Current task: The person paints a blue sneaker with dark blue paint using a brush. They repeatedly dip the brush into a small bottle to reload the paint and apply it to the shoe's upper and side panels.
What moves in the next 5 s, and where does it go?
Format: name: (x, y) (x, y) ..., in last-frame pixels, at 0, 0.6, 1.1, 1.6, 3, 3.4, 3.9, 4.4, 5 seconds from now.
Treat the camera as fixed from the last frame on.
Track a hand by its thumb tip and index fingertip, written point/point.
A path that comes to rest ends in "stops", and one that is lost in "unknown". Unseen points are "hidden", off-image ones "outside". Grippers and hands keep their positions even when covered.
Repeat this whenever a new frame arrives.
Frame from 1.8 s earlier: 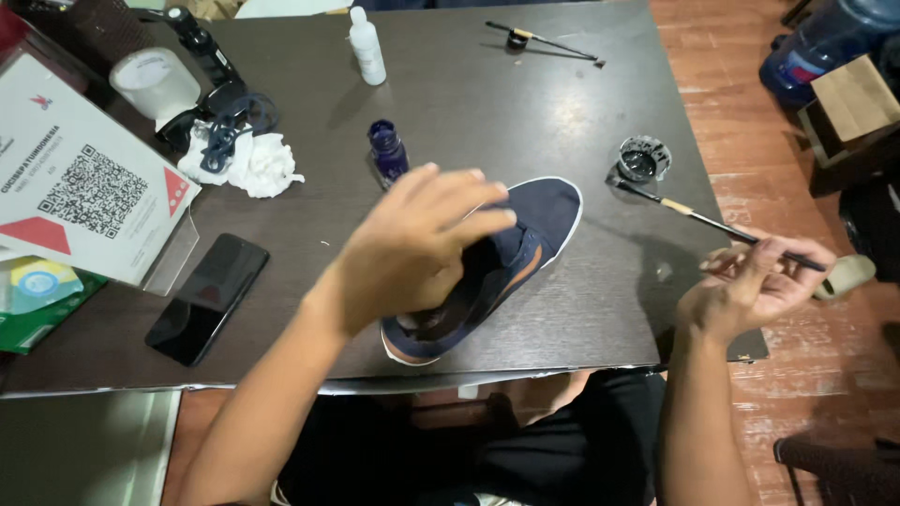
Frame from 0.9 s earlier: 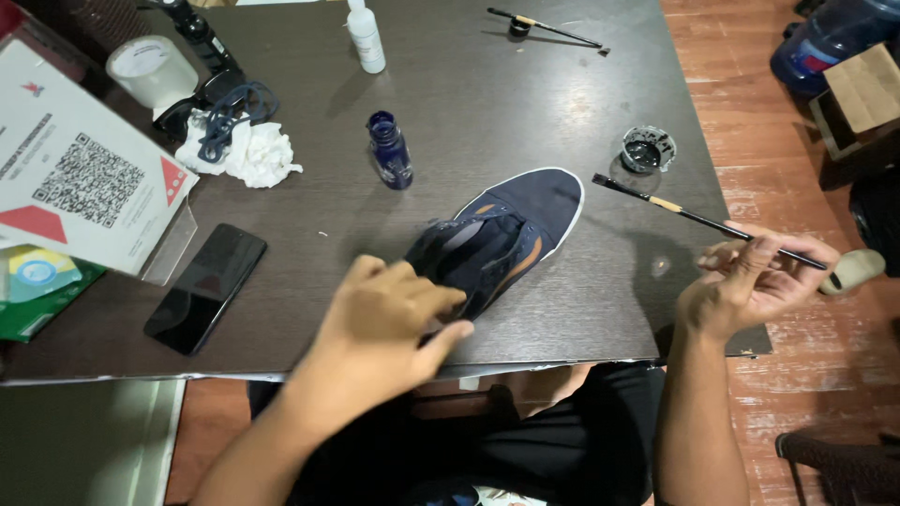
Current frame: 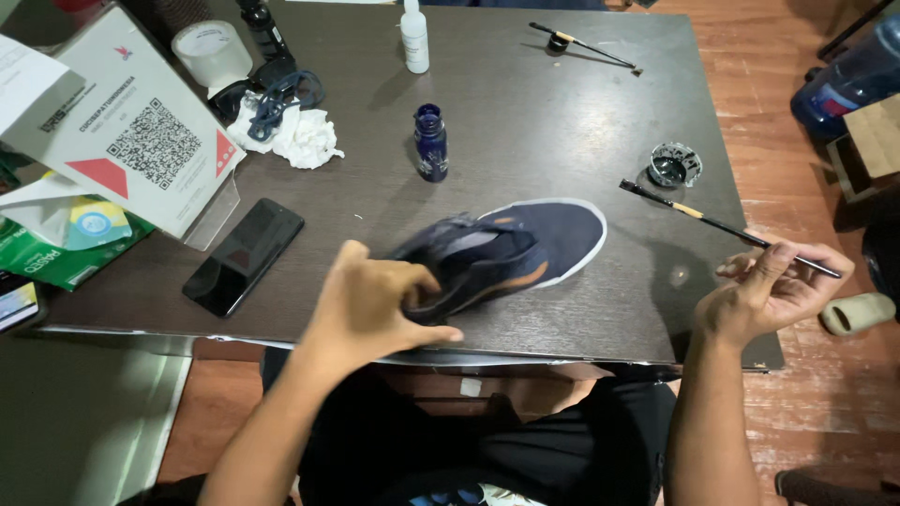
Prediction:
navy blue sneaker: (492, 259) (461, 272) stops
small dark blue paint bottle: (430, 143) (430, 143) (431, 142) (434, 137) (448, 154) (444, 145) (443, 146) (438, 149) (433, 145)
long black paintbrush with tan band: (730, 229) (684, 128) (659, 182) (633, 87) (504, 201) (561, 147) (574, 137) (620, 141) (615, 322)
left hand: (460, 342)/(431, 297) (363, 132)/(353, 95) (444, 185)/(425, 116) (441, 165)/(432, 122) (437, 159)/(438, 130) (435, 154)/(435, 126) (439, 158)/(434, 127) (445, 167)/(435, 133) (441, 172)/(426, 137)
right hand: (794, 241)/(794, 257) (749, 131)/(759, 144) (723, 180)/(728, 192) (715, 85)/(714, 83) (524, 225)/(529, 230) (601, 126)/(616, 139) (623, 114)/(635, 127) (675, 122)/(682, 132) (668, 326)/(682, 335)

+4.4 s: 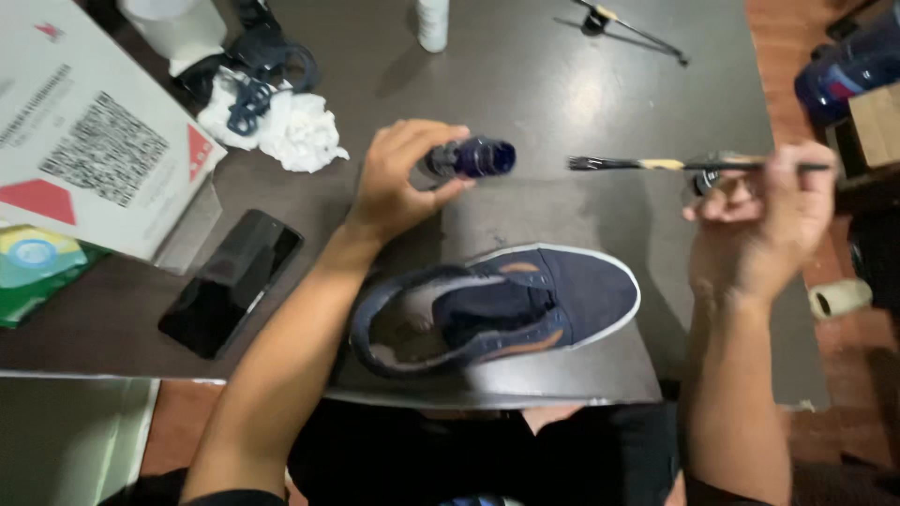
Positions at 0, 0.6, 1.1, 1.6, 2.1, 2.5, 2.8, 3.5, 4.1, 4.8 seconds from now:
long black paintbrush with tan band: (697, 164) (663, 365) (660, 367) (664, 373) (667, 364) (678, 369) (633, 413) (639, 415) (640, 429) (652, 414)
left hand: (474, 179)/(465, 139) (468, 185)/(453, 142) (466, 185)/(450, 147) stops
right hand: (778, 153)/(781, 163) (732, 381)/(743, 388) (717, 387)/(736, 391) (723, 395)/(743, 397) (722, 381)/(744, 388) (744, 397)/(775, 402) (671, 477)/(700, 500) (683, 461)/(708, 480) (679, 467)/(700, 490) (695, 451)/(716, 465)

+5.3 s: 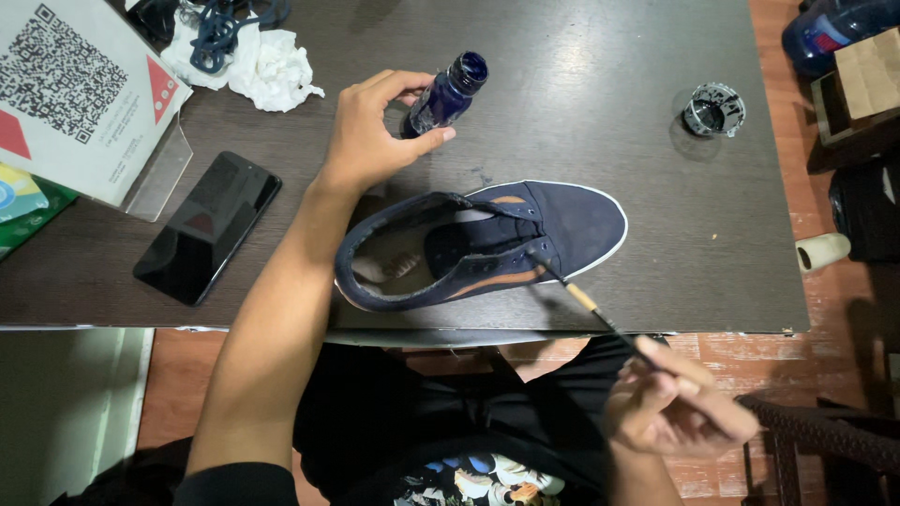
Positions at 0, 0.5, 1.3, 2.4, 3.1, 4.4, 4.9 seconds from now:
long black paintbrush with tan band: (629, 342) (615, 342) (647, 296) (653, 291) (660, 308) (648, 337) (661, 331)
right hand: (669, 381)/(688, 396) (662, 377)/(686, 387) (706, 314)/(710, 325) (708, 302)/(722, 316) (725, 316)/(739, 333) (687, 369)/(714, 388) (710, 344)/(732, 363)

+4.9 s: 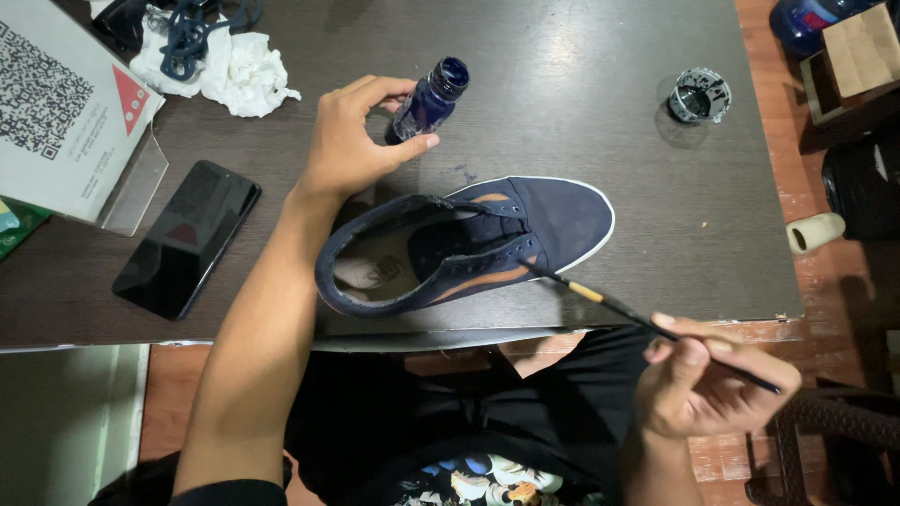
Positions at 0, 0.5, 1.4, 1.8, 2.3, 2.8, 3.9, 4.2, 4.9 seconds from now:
small dark blue paint bottle: (427, 101) (428, 101) (429, 101) (430, 102) (429, 101) (430, 101) (430, 101) (430, 100) (417, 76)
long black paintbrush with tan band: (650, 326) (654, 317) (656, 337) (644, 337) (651, 331) (645, 299) (632, 292) (633, 281) (663, 91)
left hand: (433, 140)/(419, 96) (433, 140)/(420, 95) (434, 140)/(422, 94) (436, 142)/(421, 95) (434, 140)/(420, 94) (434, 141)/(420, 95) (435, 140)/(419, 91) (435, 140)/(419, 91) (415, 93)/(410, 43)
right hand: (699, 337)/(721, 355) (709, 336)/(724, 354) (711, 353)/(739, 382) (690, 348)/(722, 378) (707, 350)/(737, 377) (699, 307)/(725, 335) (692, 305)/(715, 330) (690, 291)/(714, 315) (704, 93)/(736, 114)

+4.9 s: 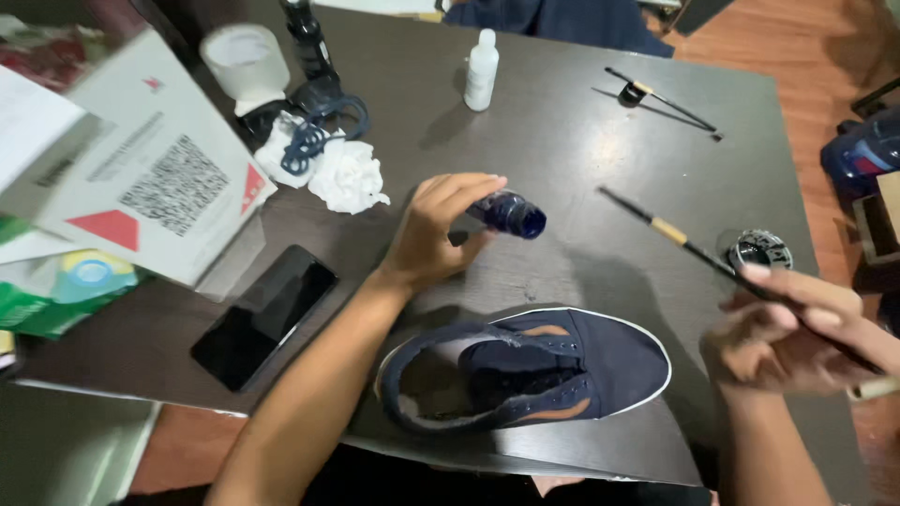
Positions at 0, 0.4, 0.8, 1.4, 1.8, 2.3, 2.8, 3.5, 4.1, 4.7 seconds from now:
long black paintbrush with tan band: (742, 281) (637, 303) (601, 310) (658, 306) (678, 244) (756, 292) (732, 490) (721, 489) (723, 468) (714, 484)
left hand: (500, 226)/(504, 185) (485, 221)/(504, 178) (489, 228)/(514, 188) (487, 228)/(512, 188) (488, 231)/(514, 191) (505, 234)/(509, 187) (514, 248)/(515, 201) stops
right hand: (786, 297)/(818, 322) (660, 338)/(697, 357) (621, 327)/(631, 351) (673, 324)/(700, 331) (740, 229)/(751, 244) (867, 297)/(854, 306) outside outside outside outside

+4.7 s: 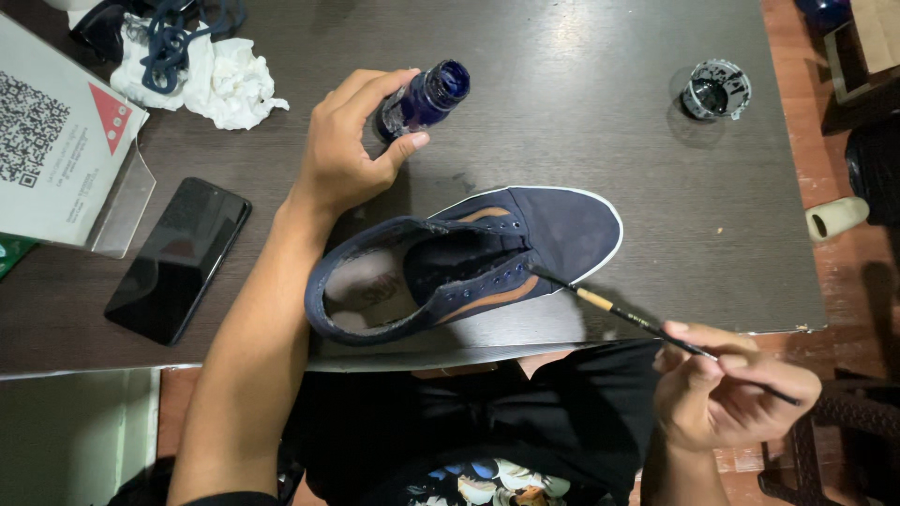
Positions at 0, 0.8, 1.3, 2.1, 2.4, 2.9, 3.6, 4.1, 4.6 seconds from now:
long black paintbrush with tan band: (664, 335) (661, 344) (672, 308) (671, 298) (676, 296) (675, 307) (686, 309) (676, 291) (686, 317)
right hand: (704, 355)/(740, 366) (706, 367)/(740, 378) (735, 318)/(756, 328) (736, 297)/(754, 315) (743, 298)/(761, 318) (741, 306)/(768, 325) (749, 316)/(775, 332) (735, 295)/(758, 314) (740, 321)/(773, 340)

